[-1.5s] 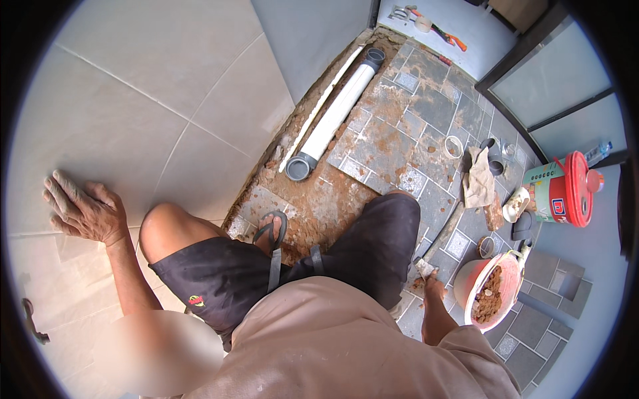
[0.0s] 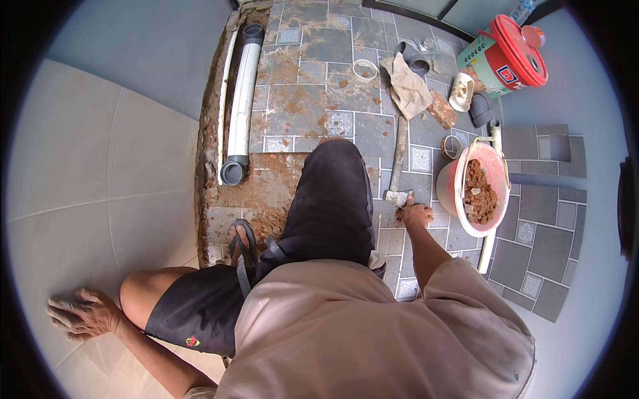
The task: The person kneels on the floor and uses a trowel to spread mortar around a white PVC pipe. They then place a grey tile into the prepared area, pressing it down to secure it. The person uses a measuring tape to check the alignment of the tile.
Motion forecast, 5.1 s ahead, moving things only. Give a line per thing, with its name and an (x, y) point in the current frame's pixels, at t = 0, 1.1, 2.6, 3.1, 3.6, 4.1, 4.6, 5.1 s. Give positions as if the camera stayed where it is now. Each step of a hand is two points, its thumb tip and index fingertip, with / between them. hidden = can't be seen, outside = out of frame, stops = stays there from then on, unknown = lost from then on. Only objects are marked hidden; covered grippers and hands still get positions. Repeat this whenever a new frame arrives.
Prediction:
right hand: (411, 197)/(430, 208) (412, 199)/(432, 203) (414, 186)/(428, 193) (394, 129)/(404, 126) (344, 109)/(352, 100) (328, 126)/(335, 113) (324, 128)/(331, 115) (324, 132)/(331, 119)

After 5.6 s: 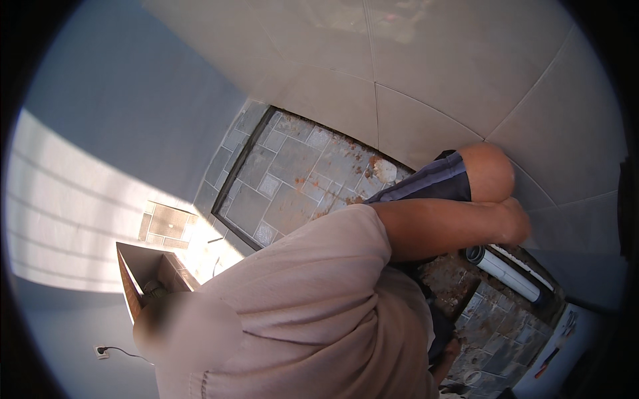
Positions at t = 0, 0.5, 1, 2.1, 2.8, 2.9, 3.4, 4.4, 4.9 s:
wooden-handled hammer: (412, 382) (412, 382) (412, 382) (412, 382) (412, 382) (412, 382) (412, 382) (383, 389) (380, 388)
crumpled beige rag: (448, 398) (448, 398) (448, 398) (448, 398) (448, 398) (448, 398) outside outside outside
left hand: (504, 240)/(507, 236) (499, 240)/(503, 235) (506, 235)/(506, 224) (503, 216)/(506, 209) (552, 168)/(549, 155) (553, 164)/(549, 151) (535, 149)/(527, 132) (559, 153)/(558, 143) (560, 143)/(559, 135)
right hand: (453, 330)/(459, 337) (452, 329)/(456, 334) (453, 333)/(454, 340) (432, 350)/(428, 351) (424, 388)/(418, 386) outside outside (370, 374)/(368, 386) (379, 343)/(380, 364)

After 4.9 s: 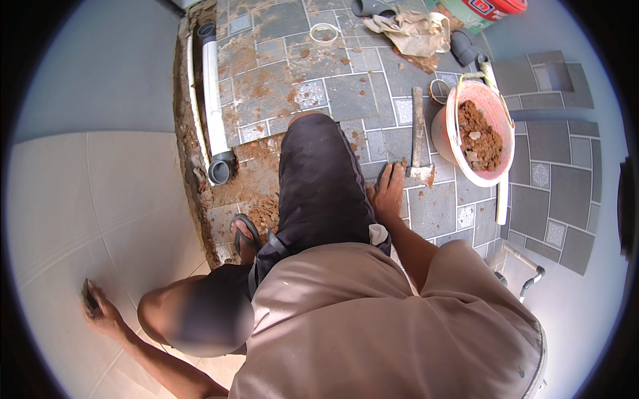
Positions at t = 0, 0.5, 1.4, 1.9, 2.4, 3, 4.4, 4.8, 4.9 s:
left hand: (90, 285)/(88, 281) (105, 222)/(105, 218) (312, 113)/(309, 103) (319, 140)/(320, 145) (292, 191)/(289, 192) (296, 180)/(293, 180) (266, 146)/(247, 138) stops
right hand: (370, 184)/(391, 163) (367, 152)/(385, 134) (440, 392)/(442, 385) (321, 188)/(333, 168) (306, 194)/(319, 177) (320, 188)/(340, 183) (312, 132)/(333, 124) (315, 131)/(336, 124) (319, 130)/(339, 124)

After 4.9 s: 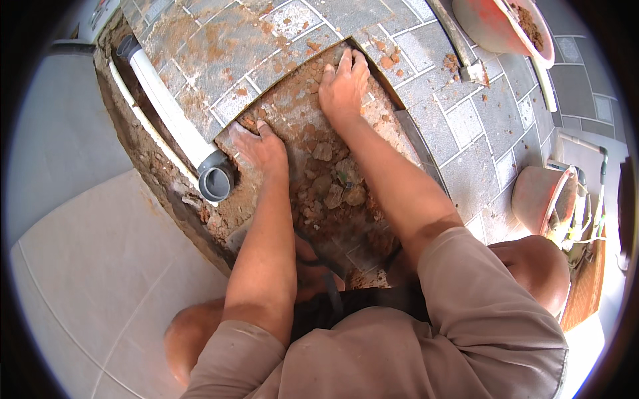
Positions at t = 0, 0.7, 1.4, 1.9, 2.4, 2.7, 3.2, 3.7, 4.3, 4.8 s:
handful of soil and rubble: hidden hidden (339, 181) (329, 153) (336, 133) (334, 110) (134, 115) (172, 116) stops
left hand: (260, 120)/(232, 124) (247, 123)/(229, 126) (280, 125)/(275, 113) (302, 134)/(299, 119) (298, 124)/(312, 110) (302, 98)/(310, 89) (121, 107)/(127, 98) (146, 111)/(159, 96) (217, 137)/(216, 148) (287, 186)/(289, 187)
right hand: (323, 63)/(344, 48) (297, 79)/(318, 62) (295, 139)/(285, 124) (321, 136)/(317, 111) (343, 108)/(328, 109) (345, 88)/(328, 89) (143, 80)/(139, 86) (156, 75)/(156, 73) (347, 125)/(357, 102) (350, 203)/(318, 184)

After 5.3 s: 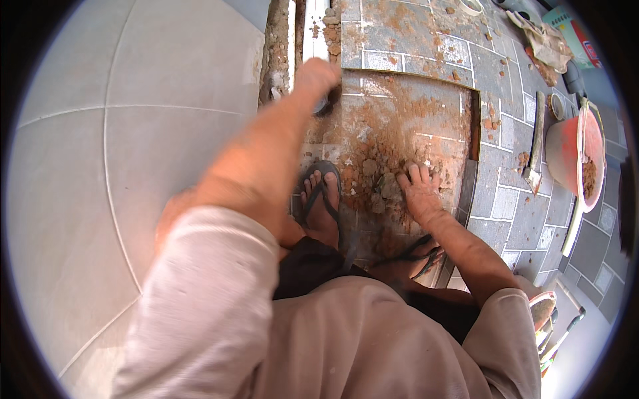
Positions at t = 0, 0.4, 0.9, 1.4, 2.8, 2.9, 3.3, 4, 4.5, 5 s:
flat grey concrete chunk: (398, 174) (398, 169) (369, 105) (320, 56) (331, 43) stops
bunch of broken mortar lumps: hidden (382, 182) (382, 182) (382, 182) (382, 182) (382, 182) (382, 182) (382, 182) (392, 173) (400, 166)
left hand: (327, 62)/(321, 74) (281, 70)/(276, 61) (296, 75)/(299, 76) (295, 71)/(297, 72) (309, 51)/(303, 68) (315, 59)/(307, 77) (315, 102)/(302, 114) (340, 155)/(348, 147) (355, 114)/(356, 111) (371, 110)/(375, 106)
right hand: (405, 200)/(402, 175) (401, 169)/(406, 163) (380, 101)/(377, 107) (323, 51)/(332, 55) (382, 154)/(388, 133) (392, 133)/(402, 115) (385, 180)/(389, 148) (385, 184)/(398, 146) (360, 187)/(360, 155) (391, 182)/(392, 164)

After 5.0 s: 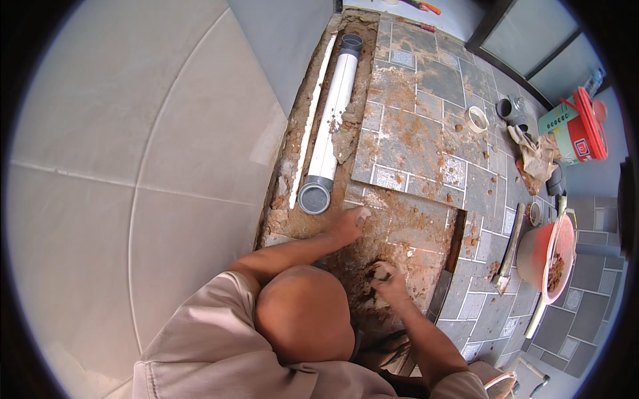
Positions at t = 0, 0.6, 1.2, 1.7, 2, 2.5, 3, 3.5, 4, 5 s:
bunch of broken mortar lumps: (379, 272) (347, 129) (313, 127) (310, 138) (334, 115) (356, 98) hidden hidden hidden hidden
small rubble pieces: hidden hidden hidden hidden hidden hidden hidden hidden (387, 268) (400, 246)
left hand: (363, 218)/(367, 214) (372, 236)/(376, 223) (371, 236)/(379, 224) (369, 233)/(377, 220) (371, 236)/(378, 224) (371, 236)/(378, 225) (368, 224)/(374, 217) (355, 235)/(364, 215) (346, 203)/(336, 185) (321, 223)/(307, 219)
right hand: (369, 285)/(372, 267) (342, 113)/(344, 112) (343, 113)/(342, 99) (311, 144)/(315, 132) (329, 116)/(340, 118) (346, 97)/(350, 93) (397, 278)/(415, 255) (379, 254)/(396, 232) (353, 348)/(337, 336) (394, 249)/(399, 234)

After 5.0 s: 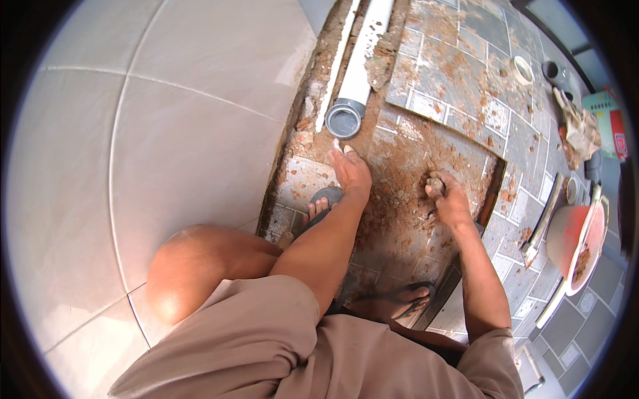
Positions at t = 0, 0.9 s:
small rubble pieces: (434, 186) (373, 53)
right hand: (428, 188)/(435, 172) (363, 57)/(372, 58)

